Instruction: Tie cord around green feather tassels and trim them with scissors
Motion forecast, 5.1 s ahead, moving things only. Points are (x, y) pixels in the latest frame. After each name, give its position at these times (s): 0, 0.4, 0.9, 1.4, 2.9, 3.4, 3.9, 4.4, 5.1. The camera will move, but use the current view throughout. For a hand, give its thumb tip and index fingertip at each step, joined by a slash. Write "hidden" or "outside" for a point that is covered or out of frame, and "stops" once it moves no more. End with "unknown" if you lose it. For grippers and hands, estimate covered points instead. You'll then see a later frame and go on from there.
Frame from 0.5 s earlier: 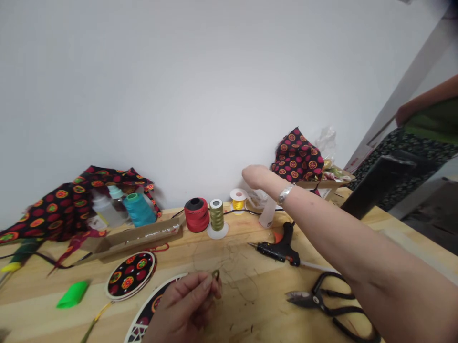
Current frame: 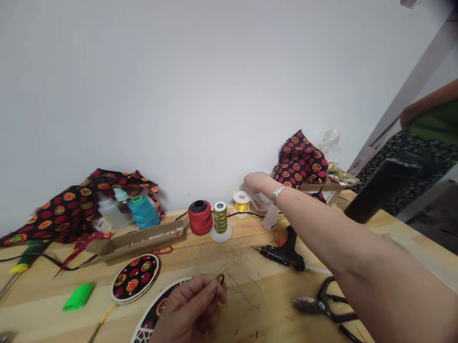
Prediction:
green feather tassel: (220, 279) (220, 280) (216, 276) (216, 273) (206, 267) (208, 267) (217, 274) (193, 258) (214, 268)
yellow cord: hidden hidden (232, 189) (228, 278) (231, 305) (226, 267) (227, 275) (229, 272) (228, 269)
left hand: (220, 282)/(222, 300) (220, 282)/(223, 299) (216, 280)/(219, 290) (219, 277)/(220, 282) (210, 270)/(210, 276) (211, 272)/(211, 279) (219, 276)/(220, 282) (196, 262)/(198, 265) (214, 275)/(219, 274)

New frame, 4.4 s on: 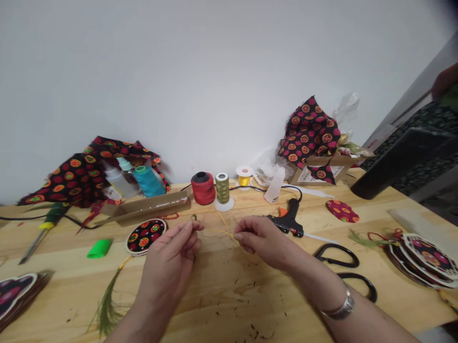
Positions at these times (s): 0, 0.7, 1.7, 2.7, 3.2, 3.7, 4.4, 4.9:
green feather tassel: (194, 219) (215, 229) (221, 234) (222, 235) (224, 239) (224, 240) (216, 233) (211, 231)
yellow cord: (229, 233) (228, 231) (230, 230) (229, 238) (230, 240) (230, 244) (228, 247) (221, 249)
left hand: (197, 223)/(200, 225) (215, 236)/(220, 235) (221, 241)/(226, 241) (225, 241)/(230, 241) (225, 246)/(231, 245) (227, 245)/(229, 247) (222, 237)/(223, 245) (217, 235)/(218, 240)
right hand: (237, 238)/(239, 243) (240, 233)/(243, 238) (239, 229)/(244, 234) (225, 250)/(235, 234) (227, 251)/(236, 238) (224, 249)/(239, 240) (245, 246)/(243, 237) (349, 281)/(328, 263)

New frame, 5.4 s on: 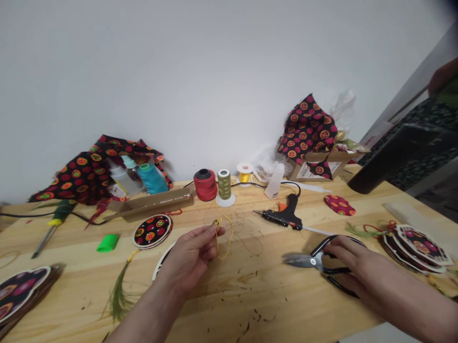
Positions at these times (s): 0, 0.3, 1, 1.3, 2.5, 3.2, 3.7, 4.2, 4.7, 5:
green feather tassel: (215, 223) (215, 223) (216, 223) (219, 225) (220, 226) (217, 224) (218, 225) (218, 227) (221, 231) (222, 230)
yellow cord: (225, 239) (225, 238) (224, 238) (224, 240) (225, 241) (230, 247) stops
black scissors: (304, 250) (285, 245) (267, 244) (264, 244) (262, 246) (302, 267) (306, 245) stops
left hand: (220, 227)/(221, 232) (220, 226)/(222, 231) (217, 230)/(218, 228) (220, 230)/(221, 231) (222, 233)/(220, 233) (224, 229)/(223, 230) (223, 231)/(227, 233) (222, 231)/(226, 231) (225, 234)/(229, 232) (225, 235)/(229, 234)

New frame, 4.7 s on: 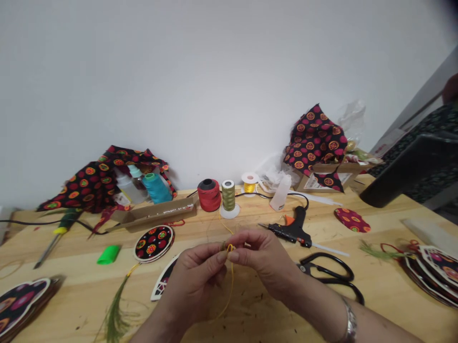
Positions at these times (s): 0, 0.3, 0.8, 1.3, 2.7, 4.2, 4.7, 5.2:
green feather tassel: (225, 249) (226, 248) (225, 244) (221, 241) (224, 243) (217, 235) (218, 236) (226, 242)
left hand: (229, 253)/(233, 250) (229, 254)/(233, 252) (228, 250)/(231, 252) (225, 246)/(228, 251) (229, 248)/(231, 252) (222, 241)/(224, 238) (223, 241)/(226, 242) (230, 249)/(232, 244)
right hand: (226, 259)/(228, 247) (226, 259)/(231, 249) (234, 245)/(239, 247) (241, 237)/(242, 235) (243, 229)/(245, 236) (231, 253)/(231, 261) (242, 241)/(229, 245) (232, 242)/(235, 246)

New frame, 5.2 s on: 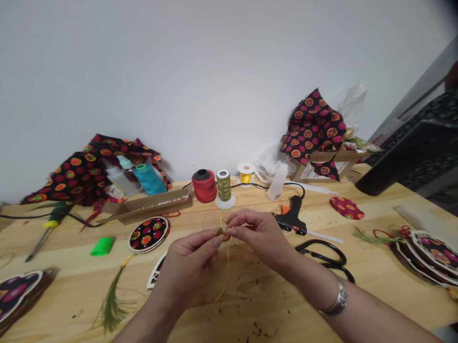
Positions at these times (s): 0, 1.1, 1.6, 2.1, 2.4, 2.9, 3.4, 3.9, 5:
green feather tassel: (220, 232) (227, 238) (221, 233) (217, 230) (216, 229) (216, 229) (220, 233) (224, 237) (224, 238)
left hand: (223, 238)/(226, 234) (230, 245)/(234, 244) (225, 239)/(228, 235) (223, 235)/(224, 234) (221, 236)/(222, 232) (221, 235)/(223, 233) (224, 240)/(227, 240) (229, 243)/(233, 242) (228, 245)/(236, 244)
right hand: (226, 231)/(228, 235) (230, 233)/(231, 218) (230, 228)/(229, 226) (235, 226)/(230, 229) (234, 227)/(232, 233) (230, 236)/(234, 241) (235, 238)/(234, 242) (240, 235)/(238, 244) (239, 235)/(235, 242)

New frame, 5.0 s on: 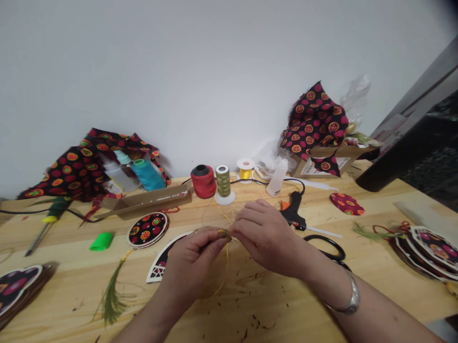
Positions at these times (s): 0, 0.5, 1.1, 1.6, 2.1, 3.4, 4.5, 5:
left hand: (227, 240)/(235, 239) (225, 237)/(232, 236) (223, 236)/(229, 234) (222, 236)/(228, 235) (221, 236)/(227, 235) (222, 230)/(226, 237) (228, 234)/(223, 250) (224, 235)/(227, 247)

